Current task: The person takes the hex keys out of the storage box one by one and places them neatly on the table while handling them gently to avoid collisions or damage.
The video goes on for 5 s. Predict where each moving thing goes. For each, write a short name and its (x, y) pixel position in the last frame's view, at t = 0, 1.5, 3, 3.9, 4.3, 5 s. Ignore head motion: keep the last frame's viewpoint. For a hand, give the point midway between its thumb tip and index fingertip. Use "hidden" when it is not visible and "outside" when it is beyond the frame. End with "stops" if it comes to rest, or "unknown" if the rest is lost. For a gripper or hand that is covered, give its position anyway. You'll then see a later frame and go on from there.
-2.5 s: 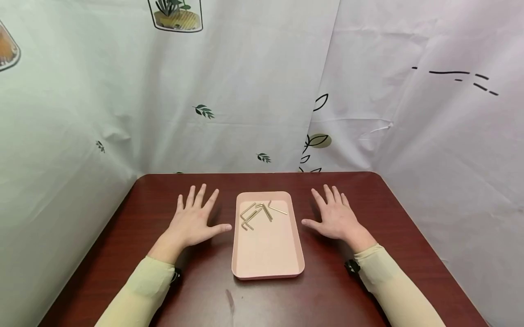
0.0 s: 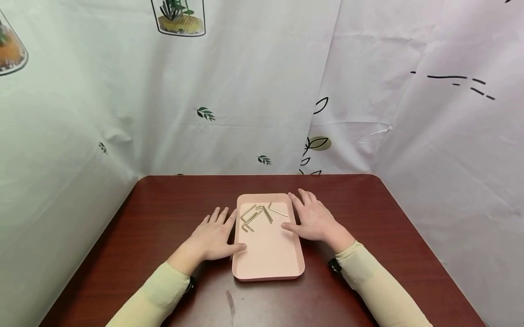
right hand: (283, 210) (270, 216) (272, 218) (270, 213) stops

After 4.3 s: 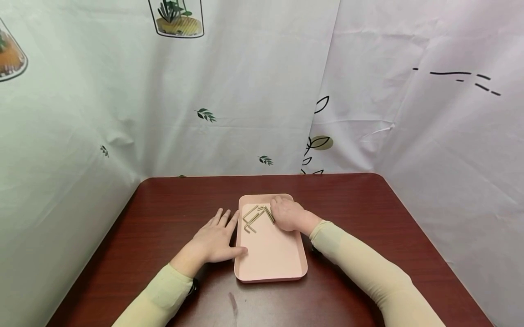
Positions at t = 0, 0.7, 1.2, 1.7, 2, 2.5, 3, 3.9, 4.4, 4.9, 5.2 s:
brass-colored L-shaped hex key: hidden hidden hidden hidden hidden hidden hidden (293, 198) (301, 198) (306, 199) (310, 198)
right hand: (272, 213) (270, 213) (271, 212) (270, 212) (271, 213) (272, 211) (278, 208) (293, 206) (303, 206) (309, 205) (313, 204)

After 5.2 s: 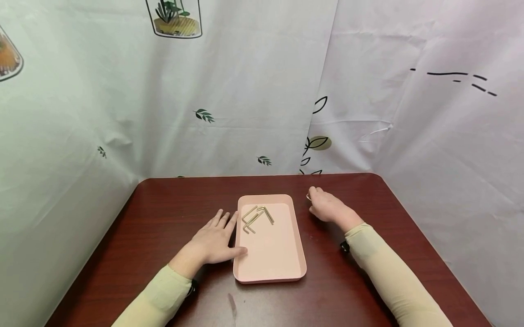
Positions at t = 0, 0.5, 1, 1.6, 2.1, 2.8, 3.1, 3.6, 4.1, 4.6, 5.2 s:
brass-colored L-shaped hex key: (309, 198) (312, 198) (315, 198) (314, 198) (314, 199) (317, 200) (317, 200) (316, 203) (316, 203) (314, 202) (317, 205)

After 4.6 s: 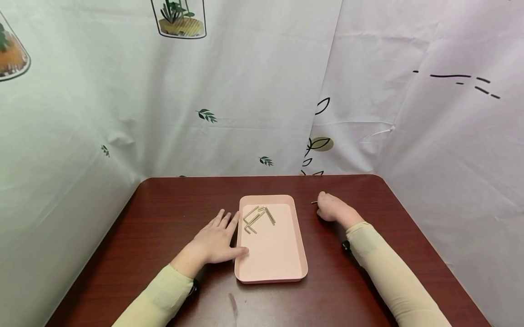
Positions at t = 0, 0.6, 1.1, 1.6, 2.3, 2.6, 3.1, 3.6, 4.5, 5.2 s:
right hand: (321, 206) (319, 206) (314, 201) (302, 202) (286, 204) (280, 208) (272, 213) (269, 213) stops

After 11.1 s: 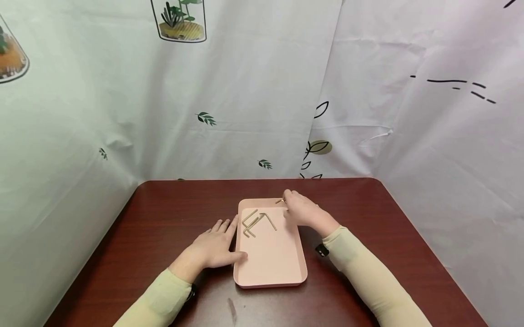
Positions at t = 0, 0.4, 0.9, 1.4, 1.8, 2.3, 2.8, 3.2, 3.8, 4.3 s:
brass-colored L-shaped hex key: (283, 200) (293, 200) (302, 202) (310, 202) (317, 201) (324, 202) (327, 203) stops
right hand: (284, 209) (293, 206) (303, 208) (311, 208) (316, 207) (323, 207) (328, 208) stops

